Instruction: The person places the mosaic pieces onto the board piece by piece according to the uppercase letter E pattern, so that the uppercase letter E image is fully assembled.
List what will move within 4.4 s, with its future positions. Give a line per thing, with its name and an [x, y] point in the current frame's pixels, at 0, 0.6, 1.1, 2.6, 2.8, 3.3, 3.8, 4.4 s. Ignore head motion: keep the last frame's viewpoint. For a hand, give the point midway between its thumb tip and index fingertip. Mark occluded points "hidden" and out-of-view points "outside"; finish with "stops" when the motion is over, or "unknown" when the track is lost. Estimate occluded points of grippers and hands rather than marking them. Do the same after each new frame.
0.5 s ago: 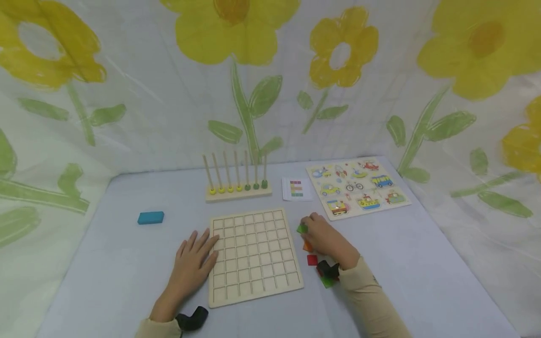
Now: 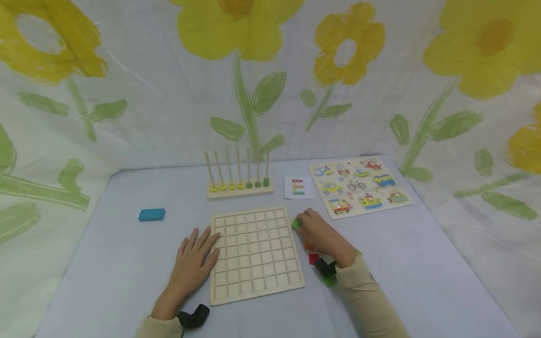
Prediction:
green square mosaic tile: [296, 224] [253, 221] [243, 228] stops
orange square mosaic tile: [309, 247] [309, 247] [309, 247] [309, 247] [309, 247] [309, 244] [309, 241] [296, 231]
right hand: [293, 225] [252, 221] [240, 228] [262, 220] [281, 225] [306, 244] [305, 245] [293, 233]

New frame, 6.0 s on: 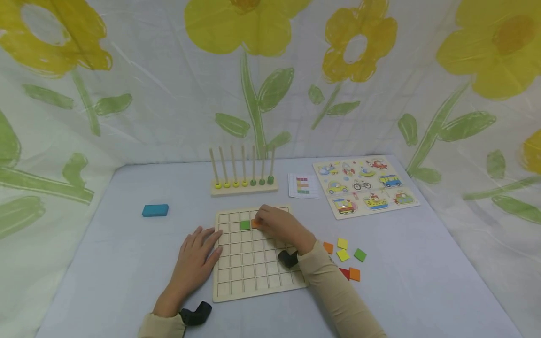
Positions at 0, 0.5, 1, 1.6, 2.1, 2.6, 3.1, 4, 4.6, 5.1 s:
orange square mosaic tile: [328, 248] [328, 248] [328, 248] [327, 248] [326, 246] [320, 239] [294, 223] [267, 222] stops
right hand: [252, 226] [252, 227] [292, 227] [325, 250] [323, 249] [317, 243] [291, 227] [265, 223] stops

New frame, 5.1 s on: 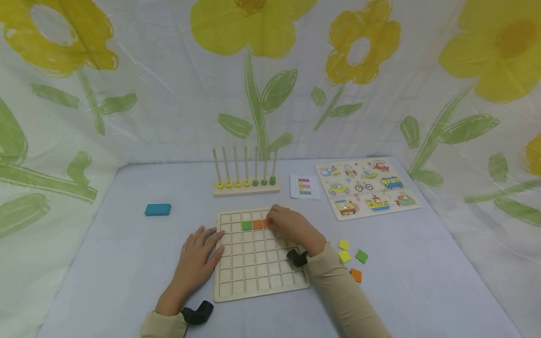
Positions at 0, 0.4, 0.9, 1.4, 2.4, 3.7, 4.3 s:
green square mosaic tile: [362, 256] [362, 256] [362, 255] [362, 254] [353, 245] [260, 234] [248, 236]
right hand: [264, 225] [275, 225] [323, 238] [353, 256] [347, 249] [258, 239] [246, 239]

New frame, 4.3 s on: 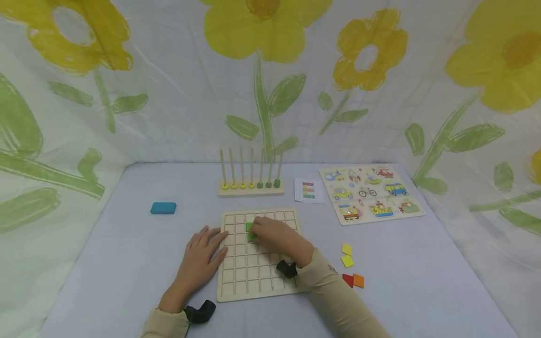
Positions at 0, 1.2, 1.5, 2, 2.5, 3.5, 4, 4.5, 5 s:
red square mosaic tile: [322, 263] [322, 263] [322, 263] [322, 263] [321, 261] [290, 239] [260, 243] [252, 246] [251, 248]
right hand: [249, 240] [277, 231] [306, 245] [321, 266] [317, 264] [288, 245] [257, 249] [249, 251] [247, 251]

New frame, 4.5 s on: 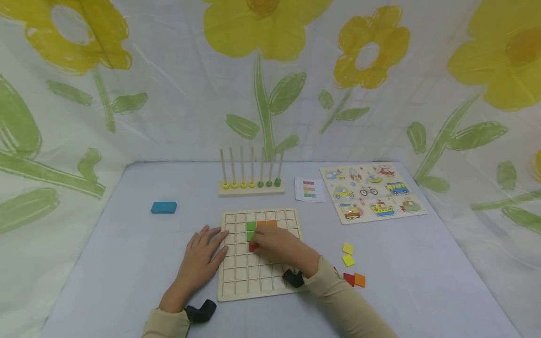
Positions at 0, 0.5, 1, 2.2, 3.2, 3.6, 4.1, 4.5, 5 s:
red square mosaic tile: [333, 273] [333, 273] [333, 273] [332, 272] [322, 248] [317, 248] [317, 246] [299, 238] [271, 241]
right hand: [250, 250] [248, 250] [249, 250] [326, 273] [316, 253] [310, 250] [311, 249] [293, 241] [268, 245]

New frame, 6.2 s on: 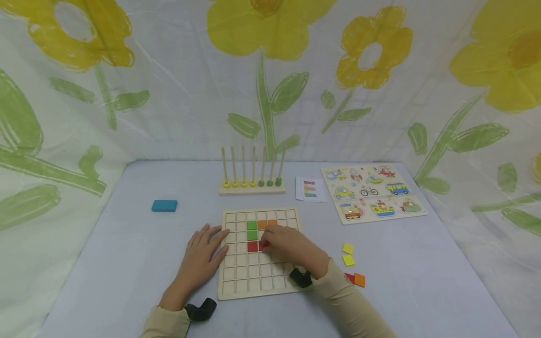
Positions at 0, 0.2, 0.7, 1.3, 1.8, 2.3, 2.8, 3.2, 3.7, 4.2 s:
yellow square mosaic tile: [348, 248] [348, 248] [347, 248] [346, 248] [332, 247] [327, 245] [299, 239] [285, 244] [276, 244] [275, 244]
right hand: [262, 248] [272, 242] [326, 245] [338, 253] [326, 251] [323, 248] [296, 243] [281, 246] [272, 246] [271, 247]

